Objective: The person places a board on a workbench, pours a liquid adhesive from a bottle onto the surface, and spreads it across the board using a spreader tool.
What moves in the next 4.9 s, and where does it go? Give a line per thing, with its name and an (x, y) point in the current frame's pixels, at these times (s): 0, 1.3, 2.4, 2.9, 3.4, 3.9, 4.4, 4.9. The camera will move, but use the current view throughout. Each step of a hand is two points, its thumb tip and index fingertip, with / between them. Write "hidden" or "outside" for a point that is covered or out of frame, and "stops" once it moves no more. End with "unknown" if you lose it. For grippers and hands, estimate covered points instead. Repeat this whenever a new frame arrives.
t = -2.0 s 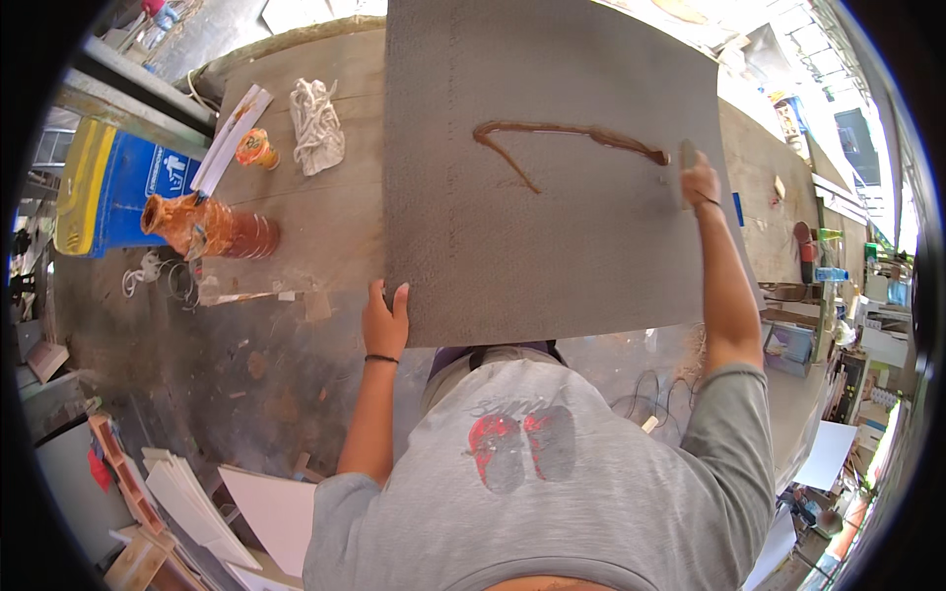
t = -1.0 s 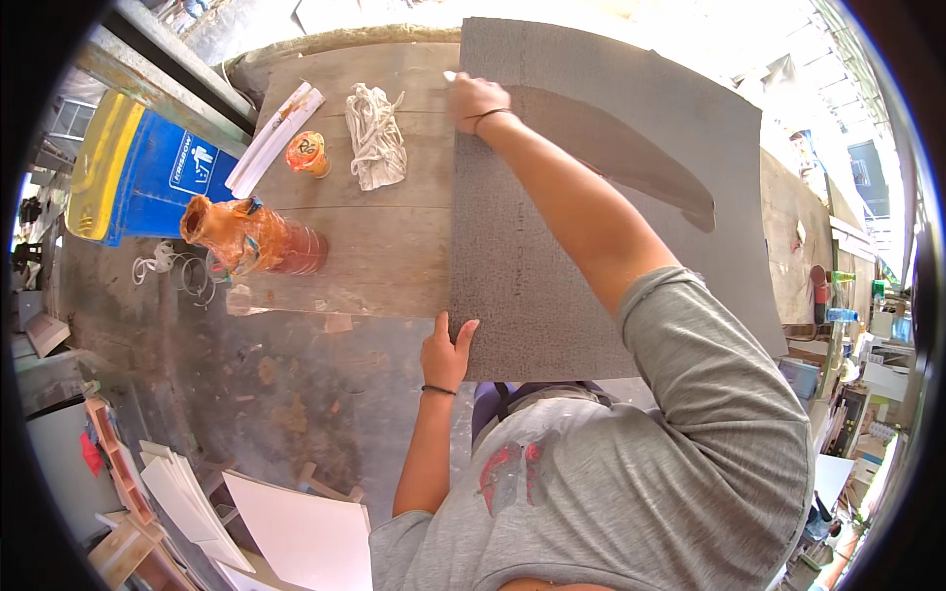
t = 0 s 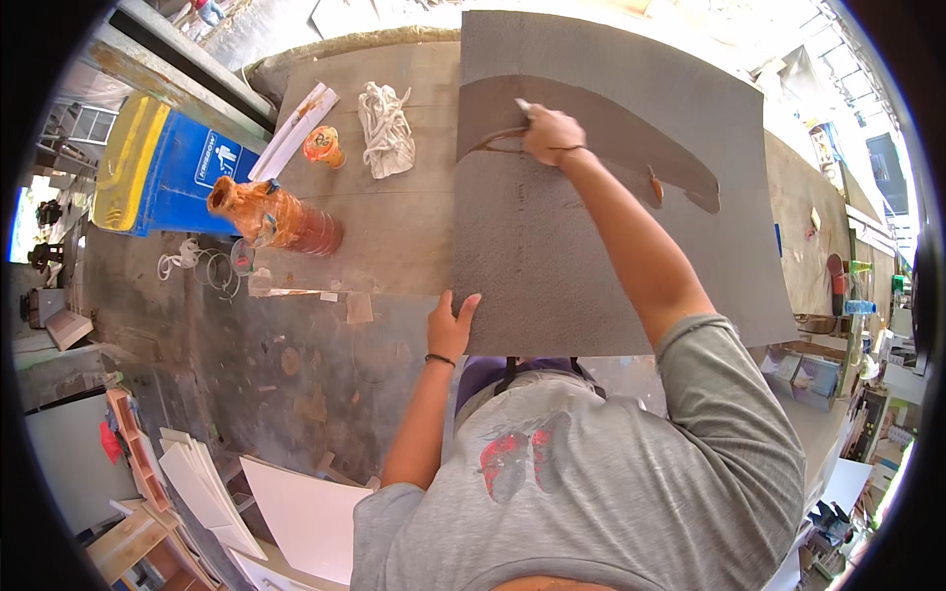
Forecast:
large gray laminate board: (618, 189) (606, 189) (611, 170) (612, 190) (617, 182) (612, 188) (615, 187) (603, 195)
white plastic glue spreader: (528, 112) (636, 170) (520, 57) (478, 90) (633, 152) (440, 172) (561, 228) (642, 195)
left hand: (480, 296)/(454, 300) (480, 298)/(458, 295) (479, 302)/(459, 306) (481, 300)/(459, 306) (481, 296)/(458, 302) (477, 295)/(453, 302) (478, 296)/(458, 305) (465, 344)/(466, 352)
right hand: (535, 130)/(534, 122) (633, 142)/(637, 145) (518, 63)/(521, 51) (493, 109)/(493, 101) (634, 163)/(627, 139) (467, 197)/(454, 185) (573, 257)/(559, 229) (644, 199)/(639, 172)

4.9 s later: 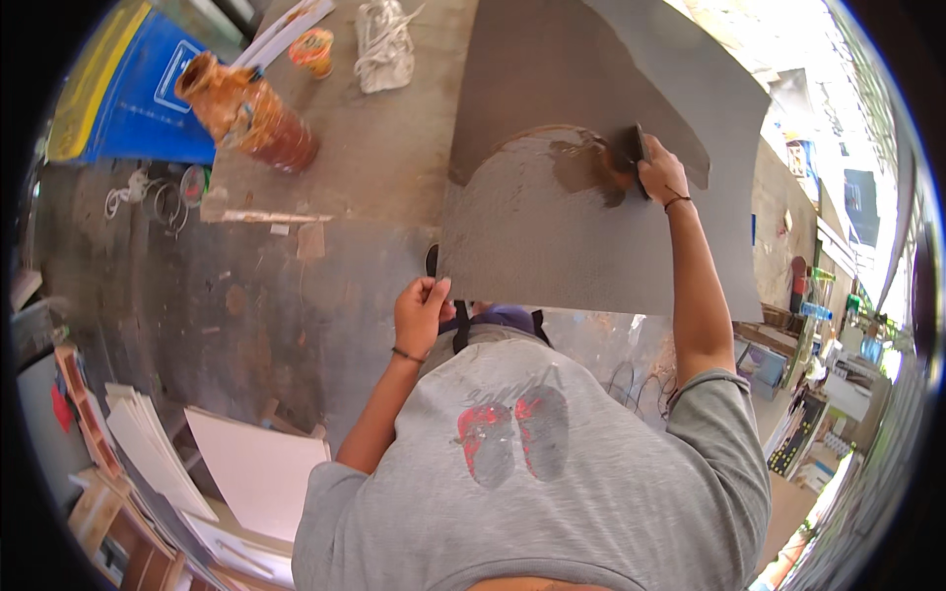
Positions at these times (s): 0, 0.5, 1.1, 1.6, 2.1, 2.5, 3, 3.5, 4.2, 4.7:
white plastic glue spreader: (641, 157) (436, 178) (519, 222) (611, 153) (505, 174) (409, 297) (562, 198) (565, 174) (635, 171) (699, 119)
left hand: (445, 282)/(444, 292) (443, 274)/(447, 284) (437, 270)/(442, 277) (494, 271)/(487, 281) (522, 273)/(523, 283) (553, 285)/(547, 278) (550, 277)/(552, 285) (557, 281)/(560, 289) (588, 283)/(589, 294) (582, 282)/(583, 288)
right hand: (644, 161)/(642, 134) (463, 217)/(441, 184) (549, 251)/(524, 222) (617, 173)/(613, 153) (522, 201)/(510, 173) (446, 312)/(423, 301) (590, 225)/(564, 199) (584, 192)/(566, 164) (662, 191)/(643, 168) (696, 114)/(695, 101)

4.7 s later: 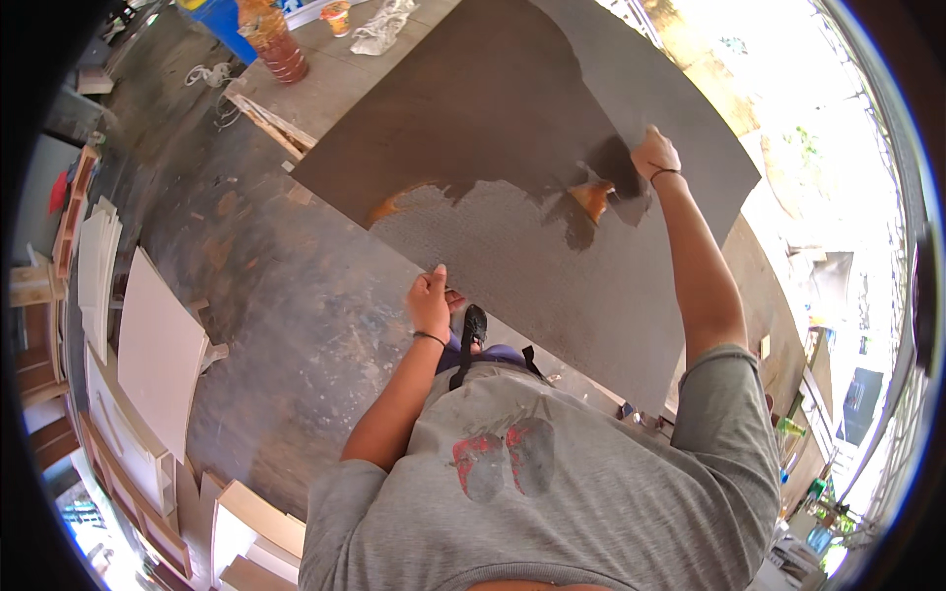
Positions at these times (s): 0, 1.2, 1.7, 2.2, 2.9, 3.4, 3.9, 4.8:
large gray laminate board: (540, 160) (526, 169) (531, 170) (526, 162) (553, 191) (555, 189) (541, 179) (546, 188)
white plastic glue spreader: (645, 154) (585, 177) (393, 180) (425, 167) (630, 181) (412, 211) (537, 206) (455, 256)
left hand: (441, 267)/(445, 279) (444, 275)/(446, 289) (477, 284)/(478, 300) (471, 282)/(471, 293) (548, 336)/(542, 346) (540, 332)/(539, 350) (543, 332)/(541, 346) (548, 334)/(547, 351)
right hand: (638, 144)/(645, 135) (572, 169)/(580, 173) (410, 207)/(417, 201) (464, 199)/(434, 167) (630, 179)/(625, 171) (435, 230)/(435, 224) (553, 225)/(540, 206) (484, 284)/(470, 266)

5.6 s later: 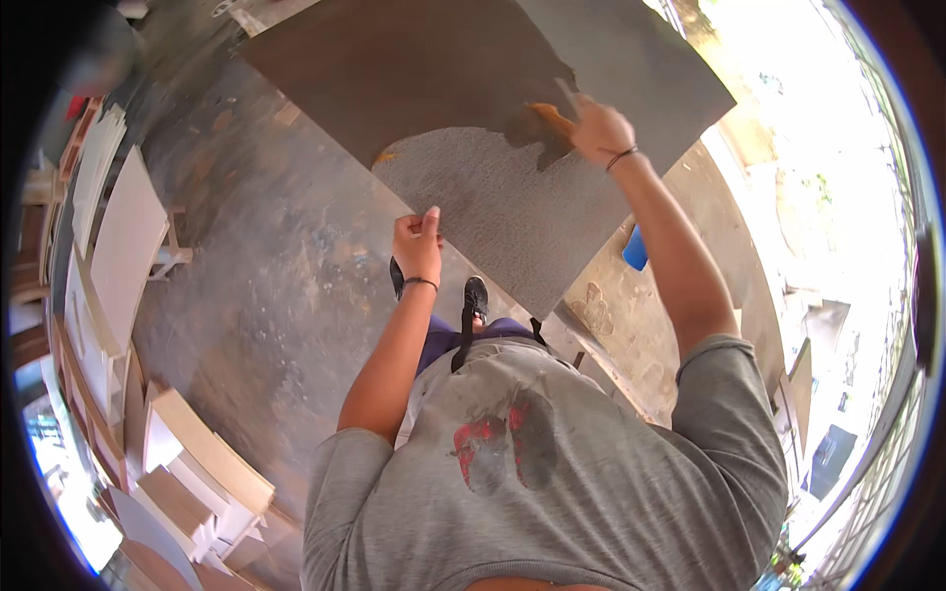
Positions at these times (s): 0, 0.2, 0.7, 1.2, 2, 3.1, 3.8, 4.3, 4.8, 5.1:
large gray laminate board: (500, 100) (506, 105) (503, 101) (503, 95) (496, 112) (495, 123) (522, 129) (501, 121) (502, 125) (488, 110)
white plastic glue spreader: (569, 103) (576, 115) (425, 120) (393, 161) (536, 137) (548, 146) (468, 268) (492, 166) (574, 150) (592, 144)
left hand: (434, 212)/(429, 225) (489, 243)/(472, 252) (482, 258)/(480, 268) (477, 258)/(476, 270) (499, 276)/(496, 289) (510, 300)/(511, 314) (537, 313)/(539, 320) (518, 313)/(520, 326) (413, 326)/(419, 336) (342, 309)/(347, 315)
right hand: (568, 132)/(563, 114) (575, 118)/(574, 111) (443, 140)/(444, 132) (430, 180)/(413, 157) (552, 159)/(544, 138) (587, 183)/(567, 156) (506, 288)/(478, 272) (541, 199)/(506, 170) (593, 162)/(584, 154) (620, 151)/(610, 142)

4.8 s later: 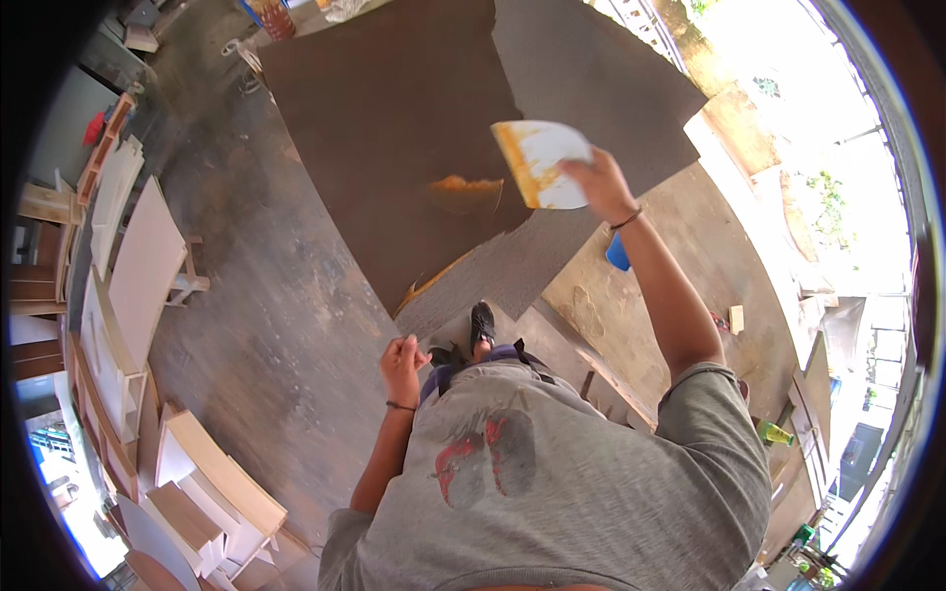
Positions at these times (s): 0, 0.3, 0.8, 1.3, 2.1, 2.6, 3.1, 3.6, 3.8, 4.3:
large gray laminate board: (480, 148) (466, 135) (448, 130) (419, 102) (436, 86) (397, 77) (394, 75) (382, 68) (394, 70) (402, 74)
white plastic glue spreader: (544, 163) (569, 158) (541, 224) (452, 217) (391, 186) (362, 157) (347, 47) (299, 49) (271, 58) (347, 69)
left hand: (410, 339)/(415, 348) (344, 324)/(350, 330) (272, 243)/(278, 250) (249, 112)/(253, 121) (306, 77)/(298, 90) (324, 83)/(313, 94) (324, 96)/(324, 99) (321, 95)/(329, 92) (323, 100)/(331, 89) (323, 82)/(318, 92)
right hand: (562, 170)/(554, 165) (595, 161)/(587, 155) (565, 232)/(563, 223) (472, 227)/(476, 218) (399, 199)/(412, 191) (358, 164)/(380, 162) (333, 59)/(345, 55) (294, 63)/(298, 57) (277, 64)/(277, 57) (344, 82)/(353, 62)

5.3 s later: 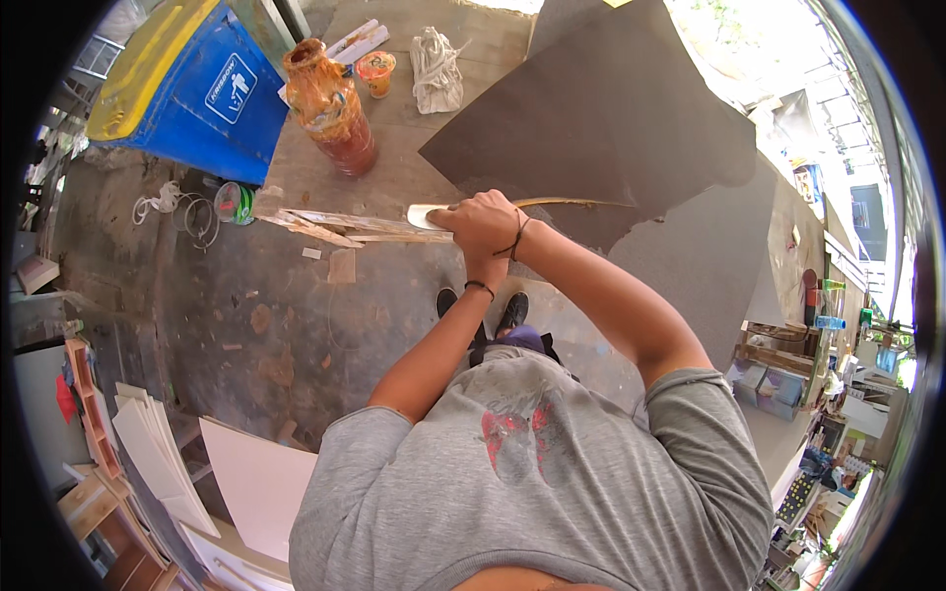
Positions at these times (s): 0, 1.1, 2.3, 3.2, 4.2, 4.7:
large gray laminate board: (618, 180) (639, 177) (636, 187) (630, 178) (624, 195) (630, 198)
white plastic glue spreader: (429, 217) (650, 275) (615, 151) (547, 57) (609, 129) (665, 227)
left hand: (516, 235)/(493, 221) (487, 165)/(469, 164) (506, 202)/(494, 179) (518, 198)/(489, 178) (516, 194)/(485, 176) (497, 269)/(480, 261)
right hand: (466, 225)/(445, 214) (659, 293)/(659, 280) (605, 143)/(610, 141) (553, 72)/(551, 61) (600, 163)/(601, 137) (662, 218)/(665, 212)

